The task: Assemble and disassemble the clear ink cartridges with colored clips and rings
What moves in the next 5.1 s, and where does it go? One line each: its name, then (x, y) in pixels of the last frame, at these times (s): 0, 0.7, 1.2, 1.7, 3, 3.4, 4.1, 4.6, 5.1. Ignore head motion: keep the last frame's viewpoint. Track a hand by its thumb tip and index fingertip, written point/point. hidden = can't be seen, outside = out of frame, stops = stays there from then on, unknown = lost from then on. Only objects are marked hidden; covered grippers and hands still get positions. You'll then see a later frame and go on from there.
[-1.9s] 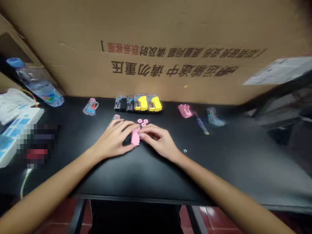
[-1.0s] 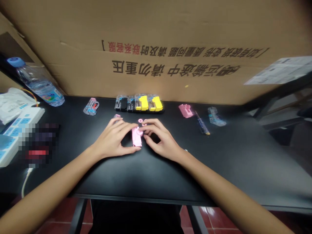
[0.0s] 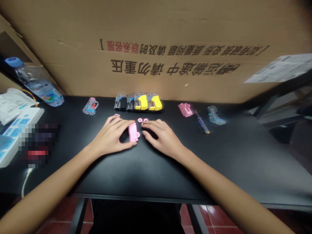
pink plastic clip: (133, 133) (131, 131) (133, 134) (135, 134) (134, 132) (143, 138) (148, 131) (147, 131) (144, 132)
clear cartridge with red and blue parts: (116, 116) (116, 116) (116, 116) (116, 116) (116, 116) (116, 116) (116, 128) (129, 131) (131, 131)
small pink ring: (143, 124) (139, 136) (138, 135) (139, 137) hidden hidden hidden hidden hidden
left hand: (136, 142)/(136, 123) (134, 140)/(135, 122) (136, 143)/(137, 124) (137, 144)/(139, 125) (137, 144)/(135, 122) (141, 156)/(146, 125) (120, 138)/(120, 115) (132, 139)/(135, 121) (132, 138)/(139, 120)
right hand: (144, 132)/(139, 127) (143, 140)/(137, 140) (138, 136)/(137, 135) (137, 137)/(139, 135) (147, 126)/(143, 126) (146, 135)/(137, 133) (147, 130)/(142, 124) (145, 131)/(148, 126) (141, 135)/(140, 126)

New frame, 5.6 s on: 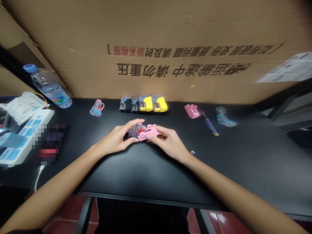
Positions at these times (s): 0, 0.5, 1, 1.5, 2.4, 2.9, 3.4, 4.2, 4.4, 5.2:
pink plastic clip: (148, 133) (148, 133) (148, 133) (148, 133) (150, 127) (157, 120) (149, 128) (147, 128) (151, 121) (156, 117)
clear cartridge with red and blue parts: (136, 131) (137, 131) (137, 131) (137, 132) (142, 121) (143, 120) (143, 122) (141, 121) (140, 116) (141, 113)
left hand: (138, 139)/(144, 121) (138, 139)/(143, 119) (138, 140)/(143, 119) (138, 141)/(144, 121) (142, 135)/(137, 135) (135, 123)/(132, 126) (143, 137)/(137, 138) (143, 136)/(137, 139) (139, 130)/(135, 133) (135, 125)/(134, 126)
right hand: (145, 136)/(144, 132) (145, 136)/(143, 132) (145, 136)/(143, 132) (145, 137)/(143, 135) (149, 133)/(143, 124) (161, 120)/(160, 113) (145, 135)/(145, 120) (145, 136)/(147, 121) (153, 127)/(155, 115) (161, 121)/(165, 108)

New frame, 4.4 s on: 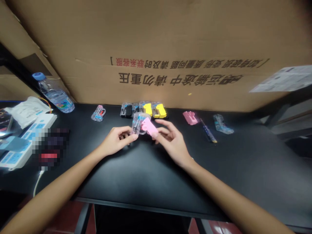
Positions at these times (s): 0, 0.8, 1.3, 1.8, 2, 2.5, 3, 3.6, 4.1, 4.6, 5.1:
pink plastic clip: (149, 127) (154, 124) (149, 129) (146, 132) (146, 131) (132, 110) stops
pink plastic clip: (191, 118) (191, 118) (191, 118) (191, 118) (191, 118) (191, 118) (191, 118) (191, 118) (183, 118) (176, 119) (155, 131)
clear cartridge with red and blue parts: (139, 122) (140, 120) (141, 123) (139, 126) (140, 124) (126, 108) stops
clear cartridge with red and blue parts: (98, 113) (98, 113) (98, 113) (98, 113) (98, 113) (98, 113) (98, 113) (99, 117) (104, 117) (114, 122) (115, 124)
left hand: (138, 136)/(135, 139) (134, 130)/(134, 132) (141, 139)/(139, 140) (142, 141)/(139, 142) (142, 141)/(138, 144) (132, 120)/(128, 125) (131, 113)/(130, 124) (106, 114)/(106, 116) (117, 123)/(112, 127) (126, 129)/(120, 133) (139, 141)/(138, 126)
right hand: (151, 133)/(154, 122) (159, 127)/(163, 115) (148, 138)/(150, 123) (147, 138)/(150, 125) (144, 141)/(148, 125) (145, 141)/(146, 126) (145, 143)/(144, 129) (179, 117)/(179, 107) (177, 121)/(175, 116) (180, 119)/(174, 116) (160, 128)/(160, 126)

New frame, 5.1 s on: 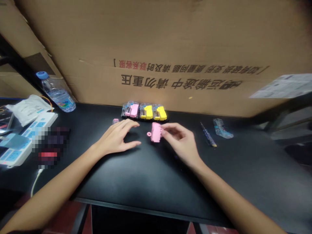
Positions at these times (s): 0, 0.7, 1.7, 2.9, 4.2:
pink plastic clip: (156, 133) (140, 140) (141, 142) (145, 145) (144, 144)
small pink ring: (149, 134) (149, 134) (149, 140) stops
left hand: (139, 142)/(139, 127) (140, 150)/(142, 133) (142, 151)/(144, 134) (145, 155)/(149, 137) (144, 154)/(147, 136)
right hand: (161, 130)/(161, 128) (154, 136)/(149, 128) (148, 141)/(148, 141) (147, 141)/(151, 136) (146, 142)/(148, 141)

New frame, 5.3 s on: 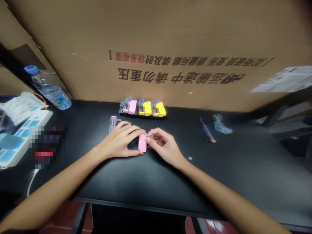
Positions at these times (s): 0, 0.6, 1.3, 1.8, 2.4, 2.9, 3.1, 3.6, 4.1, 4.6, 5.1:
pink plastic clip: (142, 143) (142, 138) (139, 135) (138, 134) (139, 136) (141, 139) (141, 139) (140, 138) (141, 137) (145, 141) (150, 139)
small pink ring: hidden hidden (153, 131) (151, 137) (145, 140) (146, 140) (146, 141) (145, 139) hidden hidden hidden
left hand: (143, 152)/(146, 135) (141, 148)/(145, 131) (139, 143)/(141, 126) (138, 143)/(141, 126) (139, 144)/(141, 127) (140, 147)/(146, 130) (141, 147)/(146, 130) (139, 146)/(145, 129) (137, 147)/(142, 129) (141, 149)/(145, 132) (122, 134)/(117, 113)
right hand: (146, 138)/(147, 138) (145, 144)/(144, 138) (153, 133)/(151, 131) (151, 137)/(150, 135) (145, 141)/(145, 141) (143, 141)/(145, 136) (143, 141)/(146, 136) (143, 141)/(144, 136) (149, 134)/(146, 126) (145, 139)/(144, 139) (148, 132)/(145, 132)

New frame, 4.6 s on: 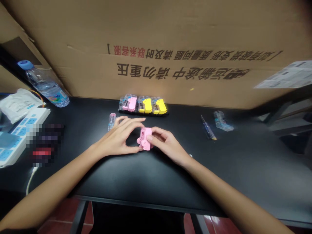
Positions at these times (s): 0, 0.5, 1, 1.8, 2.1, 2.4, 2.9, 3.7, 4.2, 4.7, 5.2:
pink plastic clip: (145, 138) (150, 137) (146, 136) (157, 129) (156, 130) (152, 133) (151, 134) (151, 137) (153, 135) (153, 127) (155, 125)
clear cartridge with red and blue parts: (113, 121) (113, 124) (118, 127) (135, 132) (136, 132) (137, 131) (138, 132) (141, 139) (151, 143) (135, 123) (140, 121)
left hand: (141, 146)/(145, 129) (121, 131)/(116, 110) (124, 137)/(121, 118) (136, 139)/(137, 121) (137, 138)/(138, 123) (138, 140)/(140, 123) (138, 141)/(141, 125) (139, 143)/(148, 122) (138, 136)/(145, 129) (137, 127)/(133, 131) (138, 130)/(134, 134)
right hand: (145, 136)/(144, 137) (148, 130)/(145, 129) (146, 138)/(143, 127) (154, 131)/(153, 125) (150, 133)/(153, 123) (145, 136)/(147, 131) (144, 137)/(148, 134) (147, 135)/(144, 127) (158, 127)/(145, 124) (155, 128)/(152, 129) (160, 124)/(154, 126)

